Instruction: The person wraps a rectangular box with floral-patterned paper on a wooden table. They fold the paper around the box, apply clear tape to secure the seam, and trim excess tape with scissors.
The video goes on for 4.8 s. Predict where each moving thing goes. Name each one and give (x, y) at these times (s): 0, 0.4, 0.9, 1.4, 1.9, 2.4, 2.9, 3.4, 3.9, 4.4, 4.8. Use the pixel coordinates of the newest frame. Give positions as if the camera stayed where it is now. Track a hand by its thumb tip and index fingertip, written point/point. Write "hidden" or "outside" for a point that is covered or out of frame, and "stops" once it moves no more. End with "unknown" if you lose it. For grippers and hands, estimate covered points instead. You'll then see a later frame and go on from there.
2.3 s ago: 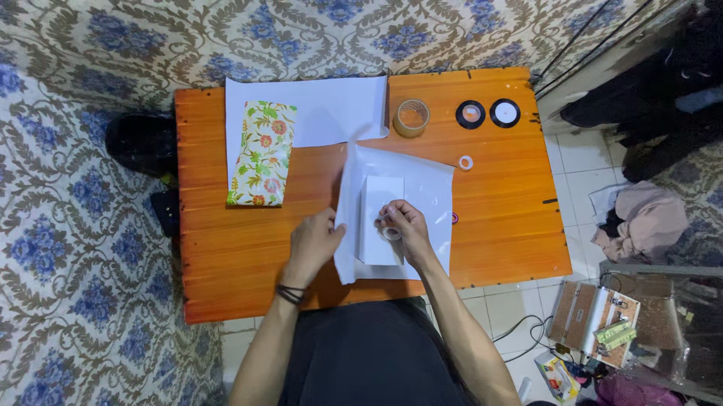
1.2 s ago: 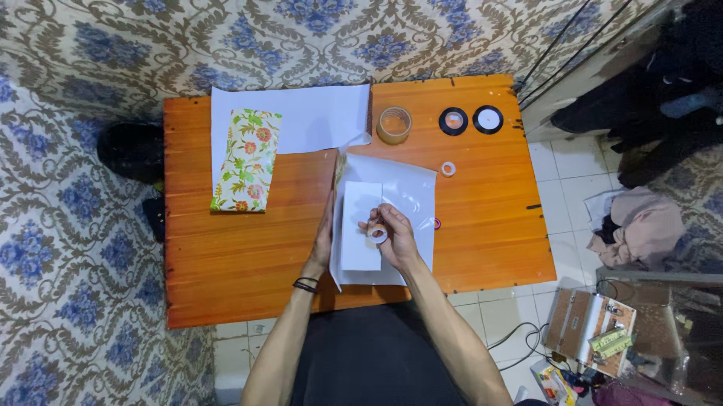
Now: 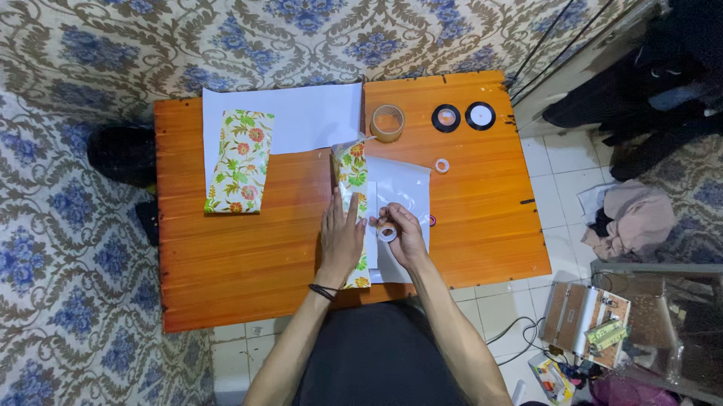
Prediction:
small roll of clear yellowish tape: (386, 232) (386, 231) (389, 245) (385, 260) (386, 262) (388, 267) (387, 266) (383, 259) hidden hidden hidden
left hand: (365, 222)/(353, 193) (369, 229)/(357, 203) (365, 236)/(361, 229) (368, 250)/(362, 241) (367, 261)/(364, 242) (367, 265)/(365, 241) (367, 264)/(366, 241) (366, 264)/(366, 241) (365, 263)/(366, 239) (364, 263)/(366, 240) (363, 255)/(365, 240)
right hand: (394, 207)/(388, 211) (392, 207)/(385, 211) (378, 231)/(377, 238) (372, 256)/(373, 259) (367, 259)/(373, 264) (366, 259)/(369, 264) (368, 258)/(372, 265) (369, 258)/(380, 265) (366, 257)/(379, 260) (367, 257)/(379, 255) (366, 257)/(380, 254)

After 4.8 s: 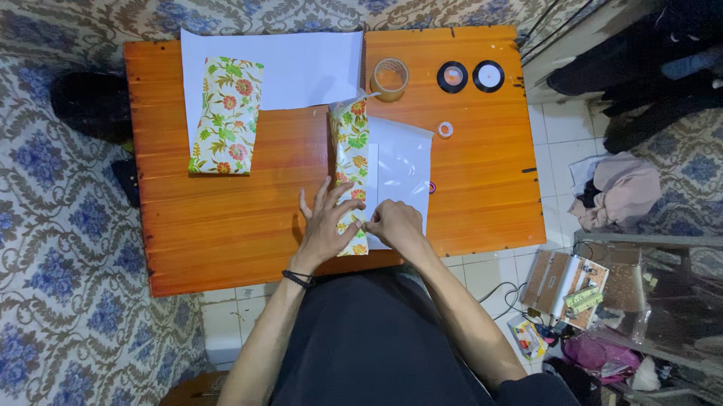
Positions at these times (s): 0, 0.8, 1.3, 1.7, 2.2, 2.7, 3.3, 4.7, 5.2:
floral wrapping paper sheet with white backing: (378, 180) (378, 179) (379, 178) (379, 178) (380, 177) (380, 177) (379, 176) (392, 177) (393, 179)
small roll of clear yellowish tape: hidden (392, 225) (390, 224) (389, 222) (391, 223) (395, 226) (398, 225) (407, 222) (407, 225)
left hand: (360, 225)/(363, 210) (364, 228)/(361, 211) (370, 227)/(362, 209) (369, 227)/(361, 211) (367, 223)/(362, 210) (367, 222)/(368, 208) (377, 217)/(387, 214) (403, 230)/(401, 221) (404, 233)/(403, 227)
right hand: (363, 227)/(378, 225) (376, 227)/(383, 222) (375, 226)/(383, 224) (375, 226)/(383, 223) (377, 226)/(384, 223) (379, 231)/(386, 218) (380, 232)/(394, 200) (439, 188)/(439, 186) (439, 196)/(443, 189)

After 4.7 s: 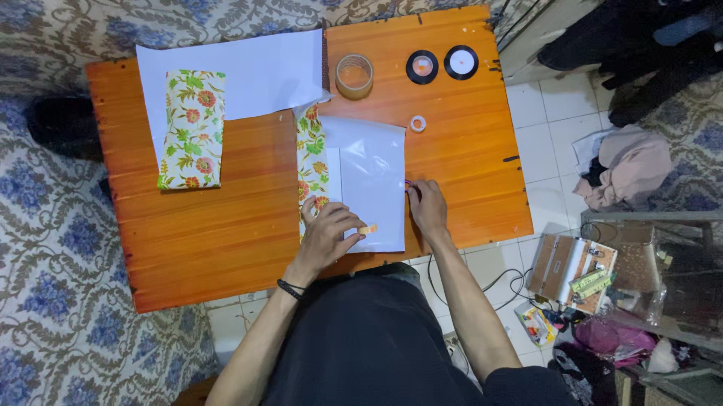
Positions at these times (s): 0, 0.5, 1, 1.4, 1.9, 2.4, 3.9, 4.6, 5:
floral wrapping paper sheet with white backing: (350, 184) (351, 186) (344, 183) (338, 184) (337, 184) (339, 187) (334, 190) stops
scissors with black and pink handles: (409, 186) (411, 189) (416, 201) (427, 209) (369, 277) (349, 267) (344, 260) (345, 260) (350, 261)
right hand: (411, 189)/(412, 186) (410, 197)/(414, 189) (413, 213)/(429, 196) (421, 219)/(429, 212) (369, 293)/(370, 273) (348, 287)/(350, 271) (345, 273)/(344, 262) (344, 275)/(343, 264) (351, 277)/(350, 266)

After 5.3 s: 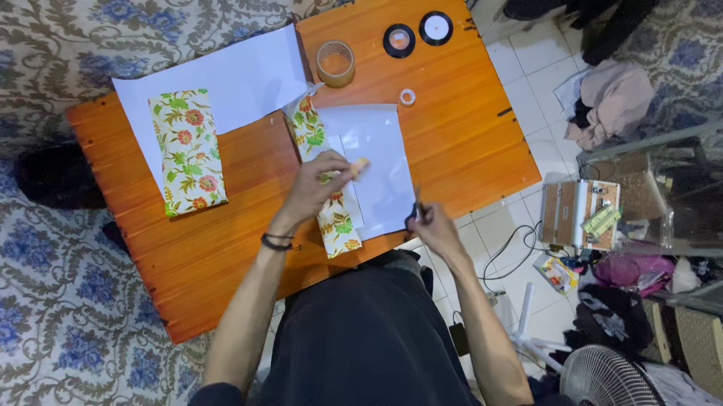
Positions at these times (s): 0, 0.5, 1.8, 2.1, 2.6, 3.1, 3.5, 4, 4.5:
small roll of clear yellowish tape: (358, 167) (294, 181) (346, 184) (367, 170) (366, 176) (353, 188) (356, 190) (359, 187) (363, 186)
scissors with black and pink handles: (417, 210) (434, 175) (430, 183) stops
left hand: (351, 178)/(353, 177) (285, 189)/(293, 185) (332, 193)/(342, 187) (316, 198)/(320, 187) (332, 205)/(334, 191) (323, 197)/(328, 185) (339, 199)/(348, 197) (336, 197)/(344, 200) (327, 195)/(329, 197)
right hand: (410, 221)/(422, 211) (425, 189)/(446, 176) (353, 186)/(343, 176) (373, 168)/(368, 161) (371, 177)/(370, 167) (361, 190)/(358, 182) (362, 194)/(361, 185) (363, 193)/(363, 183) (353, 190)/(357, 186)

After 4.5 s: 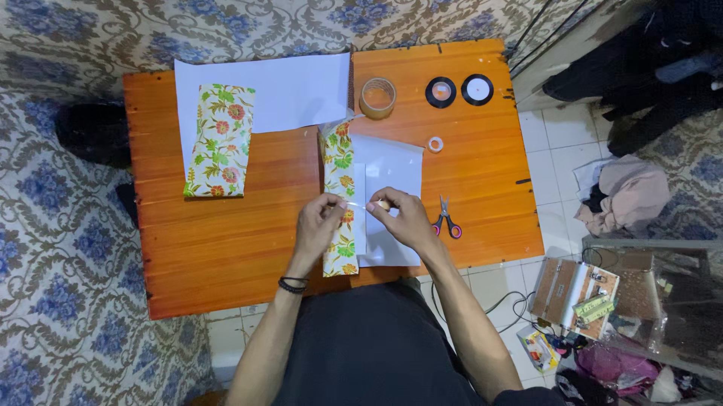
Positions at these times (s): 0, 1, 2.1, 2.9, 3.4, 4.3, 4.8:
left hand: (344, 206)/(344, 208) (340, 209)/(334, 214) (346, 210)/(336, 214) (346, 213)/(319, 186) (341, 208)/(319, 184) (344, 209)/(327, 180) (346, 210)/(331, 179)
right hand: (370, 207)/(374, 204) (355, 210)/(367, 211) (352, 209)/(365, 211) (354, 209)/(367, 211) stops

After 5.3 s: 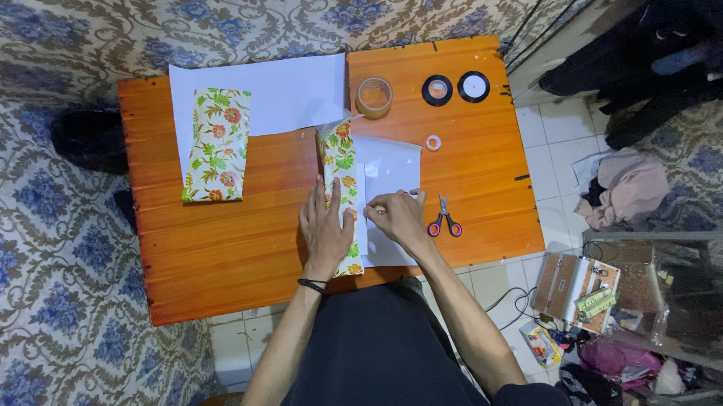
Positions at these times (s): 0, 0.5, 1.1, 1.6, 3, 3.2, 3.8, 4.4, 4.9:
small roll of clear yellowish tape: (380, 210) (380, 209) (379, 210) (381, 206) (376, 200) (377, 199) (381, 196) stops
scissors with black and pink handles: (444, 218) (444, 218) (444, 218) (444, 218) (444, 218) (444, 218) (444, 218) (459, 207) (462, 209)
left hand: (351, 211)/(336, 179) (356, 211)/(337, 178) (362, 210)/(332, 178) (364, 209)/(334, 177) (367, 202)/(373, 192) (371, 204)/(373, 194) (376, 202)/(376, 193) stops
right hand: (364, 210)/(370, 210) (366, 210)/(371, 210) (366, 211)/(372, 211) (375, 212)/(373, 203) (377, 203)/(375, 192) (379, 203)/(380, 191) (421, 201)/(428, 191) (438, 220)/(454, 209) (439, 222)/(455, 220)

